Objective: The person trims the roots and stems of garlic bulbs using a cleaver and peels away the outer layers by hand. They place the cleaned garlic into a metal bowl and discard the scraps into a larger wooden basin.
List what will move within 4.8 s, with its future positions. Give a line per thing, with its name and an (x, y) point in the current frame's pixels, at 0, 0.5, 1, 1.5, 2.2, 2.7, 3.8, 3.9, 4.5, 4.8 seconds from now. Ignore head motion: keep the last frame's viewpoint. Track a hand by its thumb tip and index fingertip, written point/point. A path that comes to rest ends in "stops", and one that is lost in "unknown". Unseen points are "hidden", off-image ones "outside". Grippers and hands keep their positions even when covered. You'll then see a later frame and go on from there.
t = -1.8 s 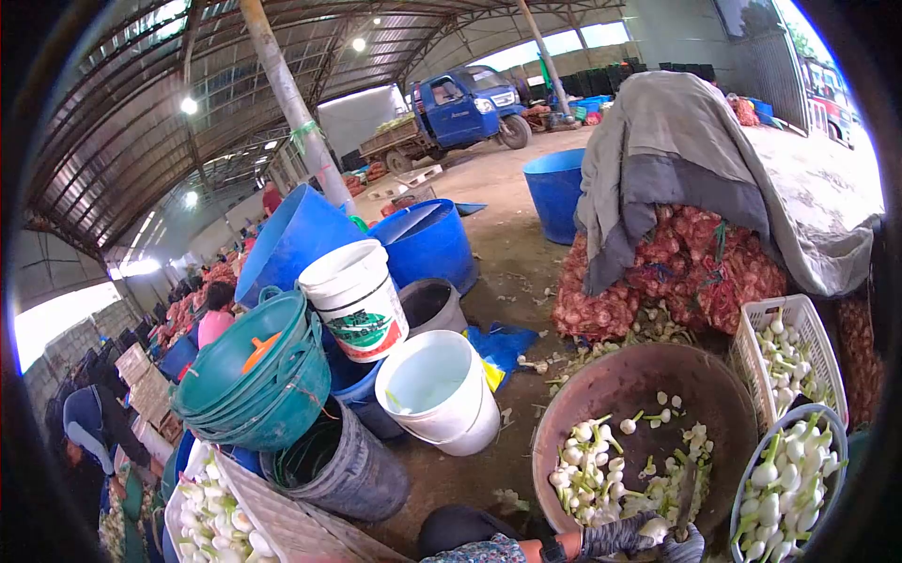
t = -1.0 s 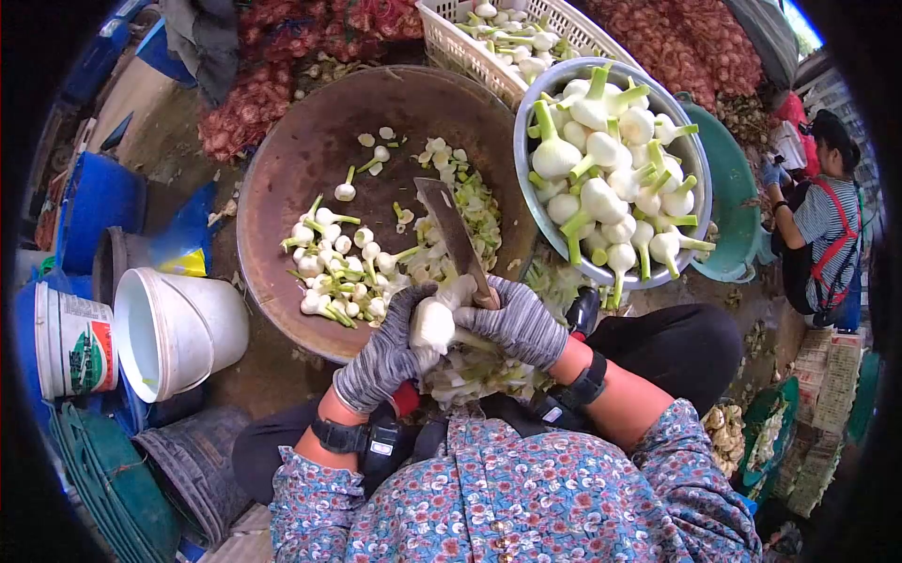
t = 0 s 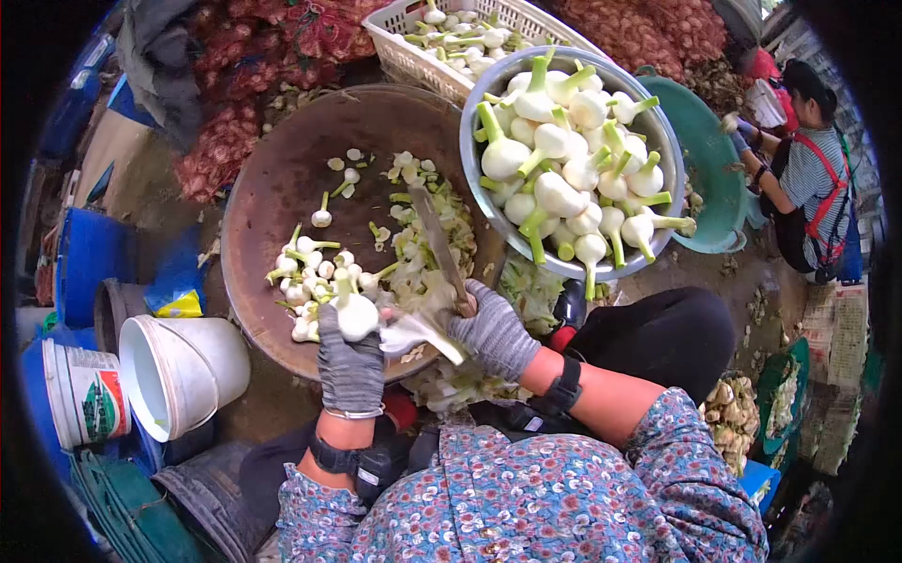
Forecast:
cleaver with wooden handle: (438, 245) (409, 262) (442, 296) (414, 239) (457, 267) (504, 204) (607, 135) (540, 151) (416, 245) (432, 245)
white garlic bulb with stem: (357, 315) (404, 335) (406, 321) (413, 336) (334, 302) (390, 265) (662, 168) stops
left hand: (330, 305)/(352, 292) (377, 318)/(393, 302) (415, 336)/(400, 302) (421, 350)/(409, 311) (311, 299)/(343, 286) (379, 253)/(417, 227) (573, 91)/(582, 62) (437, 98)/(437, 81) (307, 221)/(303, 216) (336, 211)/(319, 213)
right hand: (442, 320)/(449, 305) (420, 339)/(426, 327) (445, 320)/(443, 287) (443, 308)/(450, 295) (464, 307)/(475, 293) (517, 289)/(520, 270) (592, 210)/(568, 225) (535, 237)/(523, 254) (435, 277)/(446, 273) (444, 280)/(457, 274)

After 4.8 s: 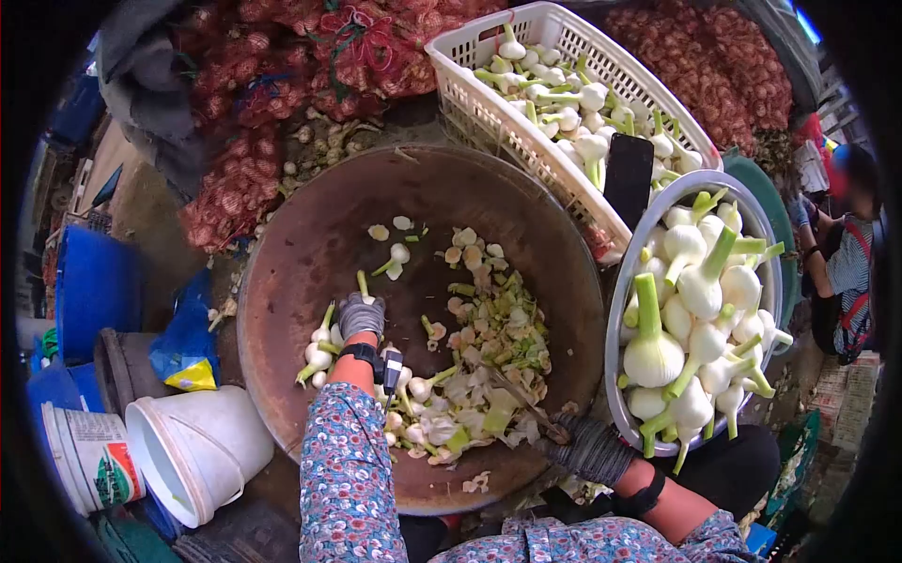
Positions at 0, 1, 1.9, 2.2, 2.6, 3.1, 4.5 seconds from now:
cleaver with wooden handle: (521, 398) (485, 442) (463, 552) (468, 541) (516, 426) (509, 471) (553, 432)
white garlic bulb with stem: (366, 298) (462, 517) (467, 521) (466, 505) (474, 538) (508, 531) (498, 542)
left hand: (382, 302)/(359, 297) (480, 521)/(471, 498) (482, 541)/(465, 506) (475, 535)/(471, 511) (507, 555)/(470, 520) (518, 538)/(505, 515) (518, 554)/(494, 521)
right hand: (538, 448)/(547, 432) (511, 504)/(518, 466) (537, 539)/(530, 532) (537, 525)/(532, 516) (555, 458)/(558, 441) (529, 535)/(534, 508) (548, 497)/(559, 475)

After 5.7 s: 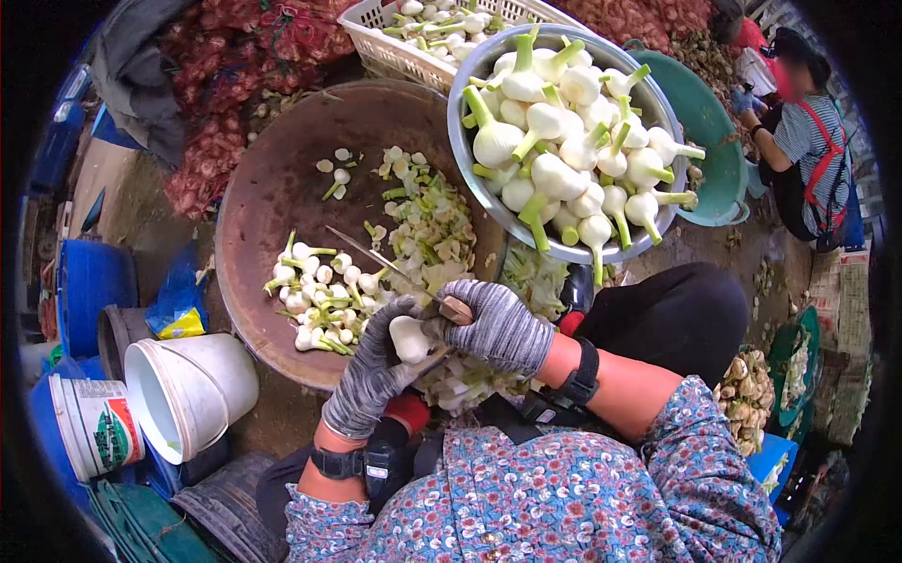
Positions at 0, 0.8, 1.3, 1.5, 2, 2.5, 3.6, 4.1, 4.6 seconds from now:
cleaver with wooden handle: (395, 270) (438, 220) (402, 229) (379, 257) (391, 358) (398, 267) (490, 237) (442, 246) (426, 231)
white garlic bulb with stem: (410, 338) (401, 327) (386, 316) (403, 327) (393, 330) (393, 331) (450, 323) (426, 309) (437, 337)
left hand: (431, 361)/(410, 305) (410, 339)/(397, 300) (366, 318)/(380, 289) (385, 323)/(406, 300) (414, 349)/(397, 320) (344, 318)/(370, 310) (403, 329)/(396, 324) (418, 339)/(402, 296) (437, 378)/(418, 316)
right hand: (433, 332)/(442, 315) (436, 299)/(449, 288) (417, 322)/(419, 294) (421, 330)/(423, 302) (437, 358)/(432, 333) (427, 361)/(434, 313) (448, 332)/(449, 302) (448, 318)/(450, 278) (440, 314)/(449, 305)

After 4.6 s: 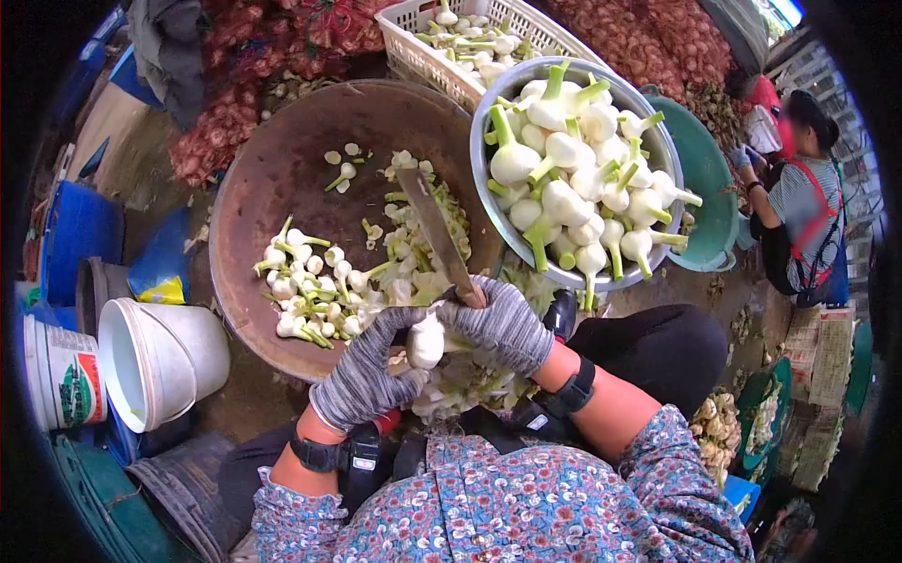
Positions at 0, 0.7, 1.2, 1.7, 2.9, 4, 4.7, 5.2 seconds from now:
cleaver with wooden handle: (437, 234) (479, 216) (449, 229) (441, 243) (417, 318) (388, 263) (406, 218) (408, 253)
white garlic bulb with stem: (426, 341) (394, 322) (413, 328) (355, 297) (655, 142) stops
white garlic bulb with stem: hidden hidden hidden hidden hidden (356, 284) (396, 337) (389, 313)
left hand: (428, 377)/(418, 315) (416, 335)/(405, 298) (432, 336)/(412, 291) (341, 288)/(356, 263) (270, 233)/(271, 228) (353, 263)/(361, 253) (409, 334)/(394, 285) (416, 344)/(392, 289)
right hand: (440, 316)/(448, 309) (456, 289)/(464, 290) (447, 303)/(460, 300) (455, 305)/(465, 290) (454, 342)/(469, 336) (432, 296)/(435, 277) (408, 291)/(418, 292) (444, 312)/(450, 295)

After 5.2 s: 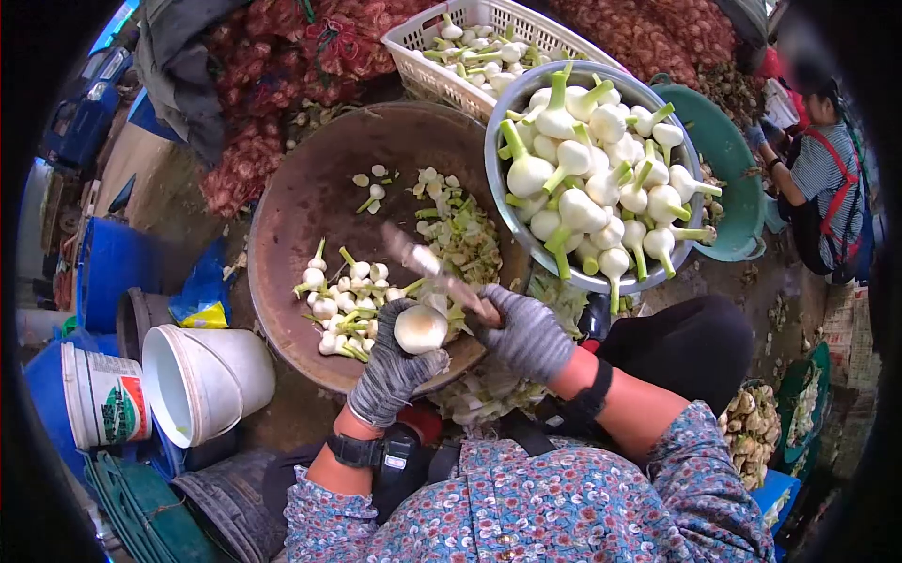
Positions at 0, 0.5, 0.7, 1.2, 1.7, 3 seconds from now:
cleaver with wooden handle: (434, 272) (406, 368) (412, 365) (437, 273) (428, 267) (437, 267)
white garlic bulb with stem: (420, 329) (422, 328) (422, 331) (417, 337) (448, 338) (440, 325)
left hand: (446, 357)/(422, 307) (438, 365)/(416, 319) (437, 368)/(420, 327) (450, 361)/(413, 314) (467, 361)/(446, 315) (451, 336)/(433, 303)
right hand: (472, 325)/(478, 308) (481, 362)/(474, 352) (482, 355)/(474, 348) (479, 323)/(481, 302) (476, 330)/(483, 311) (461, 330)/(475, 317)

